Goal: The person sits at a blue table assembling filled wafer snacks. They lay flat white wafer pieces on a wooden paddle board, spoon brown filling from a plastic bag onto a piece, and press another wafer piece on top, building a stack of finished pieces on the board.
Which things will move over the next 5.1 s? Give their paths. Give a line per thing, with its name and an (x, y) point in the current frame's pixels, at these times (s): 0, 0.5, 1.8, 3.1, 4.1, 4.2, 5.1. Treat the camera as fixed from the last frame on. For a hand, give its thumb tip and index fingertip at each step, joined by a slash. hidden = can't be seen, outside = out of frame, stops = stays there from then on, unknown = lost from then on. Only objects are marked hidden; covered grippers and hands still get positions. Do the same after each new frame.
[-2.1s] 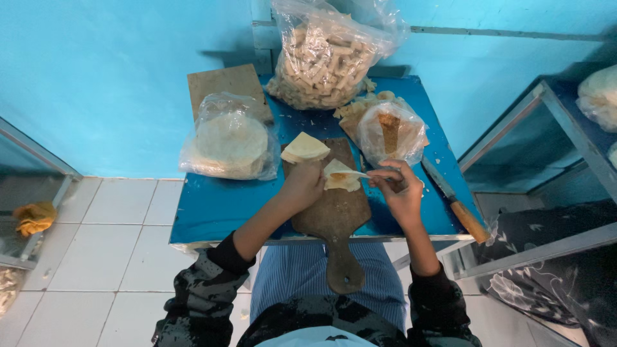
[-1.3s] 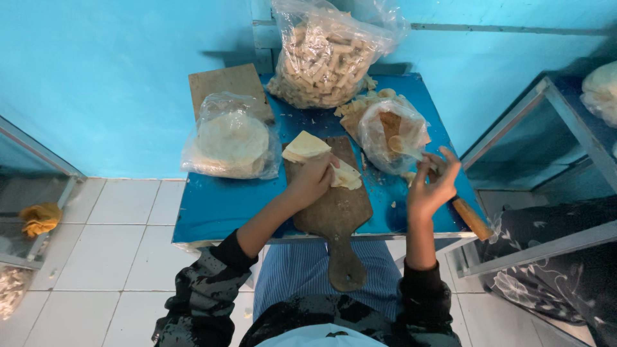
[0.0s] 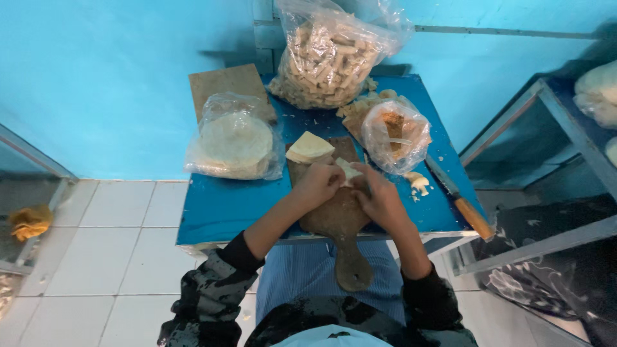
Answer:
white wafer piece with filling: (348, 172) (339, 167) (340, 169) (344, 154) hidden hidden hidden
left hand: (340, 181)/(340, 180) (335, 185)/(337, 178) (335, 183)/(333, 179) (342, 162)/(333, 140) (348, 161)/(335, 156) (347, 162)/(334, 155) (337, 178)/(322, 161)
right hand: (356, 193)/(354, 165) (347, 186)/(344, 161) (347, 177)/(349, 141) (350, 161)/(370, 121) (401, 134)/(406, 121) (398, 144)/(401, 133) (389, 140)/(389, 124)

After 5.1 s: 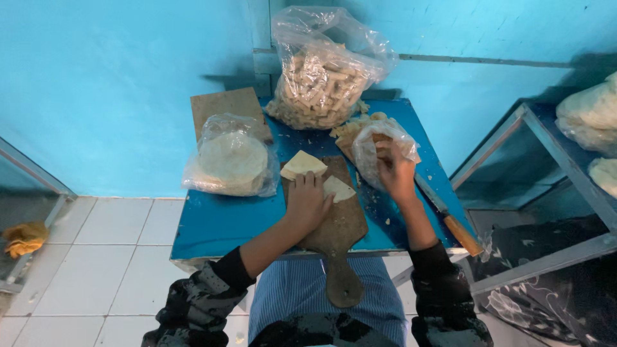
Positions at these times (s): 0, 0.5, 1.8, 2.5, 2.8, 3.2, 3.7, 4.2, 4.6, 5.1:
small white plastic spoon: hidden (390, 161) (351, 194) hidden hidden hidden hidden hidden hidden hidden
left hand: (332, 196)/(317, 179) (326, 194)/(322, 186) (330, 190)/(326, 177) (332, 190)/(334, 183) (333, 195)/(332, 193) (334, 195)/(332, 192) (333, 195)/(332, 192) (332, 201)/(332, 193) (329, 191)/(332, 183) (332, 195)/(329, 189)
right hand: (382, 160)/(381, 145) (413, 156)/(422, 147) (370, 210)/(367, 205) (354, 190)/(359, 173) (351, 193)/(358, 170) (349, 189)/(351, 166) (341, 202)/(342, 174) (344, 192)/(343, 162) (341, 192)/(341, 163) (340, 197)/(339, 169)

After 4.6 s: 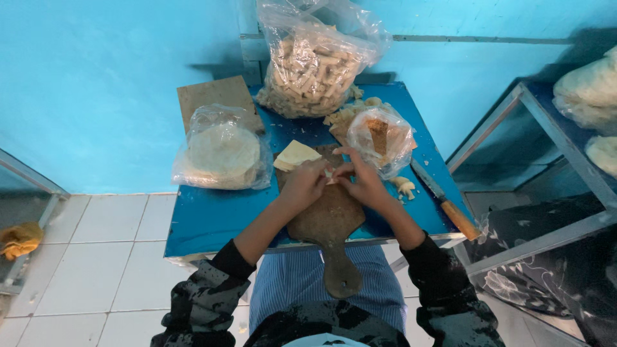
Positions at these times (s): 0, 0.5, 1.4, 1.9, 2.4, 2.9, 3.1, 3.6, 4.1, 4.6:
white wafer piece with filling: (331, 176) (330, 174) (325, 174) (324, 169) (323, 162) (419, 10) hidden hidden hidden hidden
small stack of triangular wafer pieces: (296, 155) (296, 155) (296, 155) (296, 155) (296, 155) (306, 157) (302, 156) (300, 155) (332, 145) (323, 177)
left hand: (325, 180)/(328, 172) (329, 184)/(325, 178) (319, 173)/(317, 167) (318, 172)/(319, 168) (302, 142)/(302, 139) (309, 159)/(306, 150) (302, 165)/(301, 149) (295, 146)/(295, 145) (325, 160)/(327, 148) (302, 131)/(300, 125)
right hand: (337, 181)/(336, 151) (336, 185)/(335, 158) (328, 180)/(327, 155) (331, 178)/(328, 159) (328, 165)/(326, 136) (410, 18)/outside (380, 52)/(390, 21) (318, 173)/(312, 154) (343, 142)/(355, 117) (337, 177)/(329, 165)

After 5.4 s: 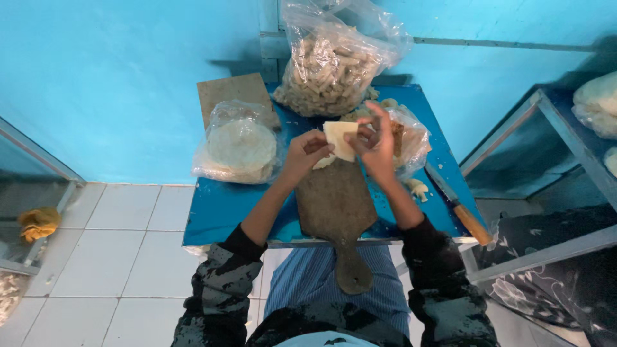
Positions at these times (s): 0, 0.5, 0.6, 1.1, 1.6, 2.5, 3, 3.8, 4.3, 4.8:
small stack of triangular wafer pieces: (340, 139) (335, 146) (334, 146) (305, 130) (338, 147) (308, 132) (308, 131) (310, 131) (339, 143) (337, 149)
triangular white wafer piece: hidden hidden hidden hidden hidden (358, 144) (335, 185) (336, 190) stops
left hand: (332, 148)/(331, 144) (333, 149)/(331, 145) (330, 146)/(330, 143) (291, 129)/(295, 128) (331, 153)/(328, 150) (293, 132)/(297, 132) (293, 131)/(297, 130) (296, 131)/(299, 132) (334, 157)/(333, 154) (327, 146)/(328, 149)
right hand: (346, 138)/(368, 105) (345, 148)/(355, 122) (349, 148)/(358, 123) (348, 178)/(341, 159) (343, 157)/(355, 133) (363, 152)/(367, 141) (344, 195)/(336, 180) (339, 179)/(332, 164) (338, 164)/(353, 140) (352, 156)/(364, 134)

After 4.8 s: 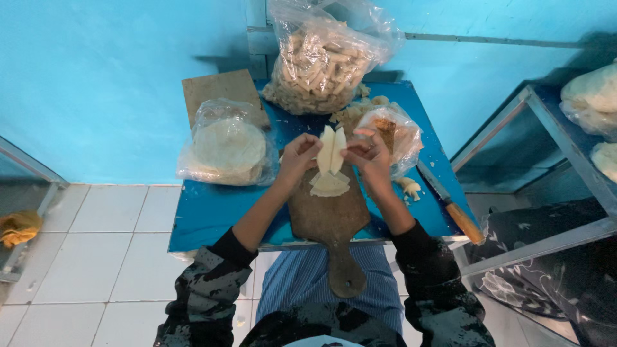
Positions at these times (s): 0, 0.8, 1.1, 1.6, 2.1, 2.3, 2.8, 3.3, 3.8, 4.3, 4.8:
small stack of triangular wafer pieces: (329, 149) (303, 137) (303, 137) (306, 138) (305, 138) (306, 138) (310, 142) (309, 141) (309, 142) (310, 143) (317, 146)
triangular white wafer piece: (330, 188) (330, 188) (330, 188) (330, 188) (330, 188) (328, 199) (331, 200) (331, 200) (321, 197) (318, 195) (324, 200)
triangular white wafer piece: hidden (358, 146) (317, 182) (317, 182) (324, 188) (325, 189) (325, 189) (326, 188) (318, 188) (317, 186) (325, 189)
left hand: (318, 145)/(319, 147) (291, 131)/(290, 134) (291, 130)/(291, 132) (293, 131)/(293, 132) (295, 131)/(295, 133) (294, 130)/(295, 132) (300, 134)/(300, 135) (299, 133)/(300, 135) (299, 134)/(300, 135) (300, 133)/(301, 136) (305, 138)/(307, 138)
right hand: (344, 155)/(356, 132) (364, 145)/(374, 130) (337, 188)/(328, 174) (337, 189)/(331, 173) (347, 196)/(334, 183) (348, 199)/(333, 187) (336, 176)/(330, 163) (330, 187)/(324, 169) (322, 201)/(318, 187) (320, 202)/(312, 182) (336, 172)/(336, 158)

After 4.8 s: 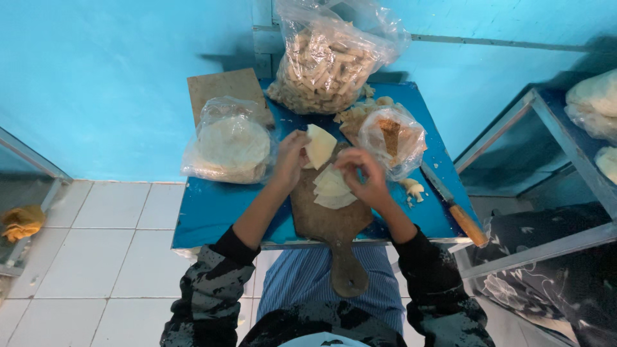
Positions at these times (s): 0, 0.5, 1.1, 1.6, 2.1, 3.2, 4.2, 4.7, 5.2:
small stack of triangular wafer pieces: (320, 146) (340, 155) (310, 139) (311, 141) (347, 159) (333, 153) (318, 144) (346, 165) (356, 172)
triangular white wafer piece: hidden hidden hidden hidden hidden (366, 155) (341, 209) (343, 215) (343, 215)
left hand: (308, 138)/(311, 137) (331, 155)/(332, 154) (294, 132)/(297, 130) (297, 133)/(300, 132) (339, 165)/(343, 162) (322, 146)/(323, 147) (306, 136)/(308, 135) (335, 157)/(338, 155) (348, 177)/(348, 176)
right hand: (339, 172)/(340, 158) (349, 162)/(361, 141) (340, 203)/(338, 192) (343, 221)/(336, 201) (343, 173)/(359, 156) (383, 158)/(390, 148) (348, 228)/(343, 220) (348, 188)/(357, 172) (358, 185)/(380, 167)

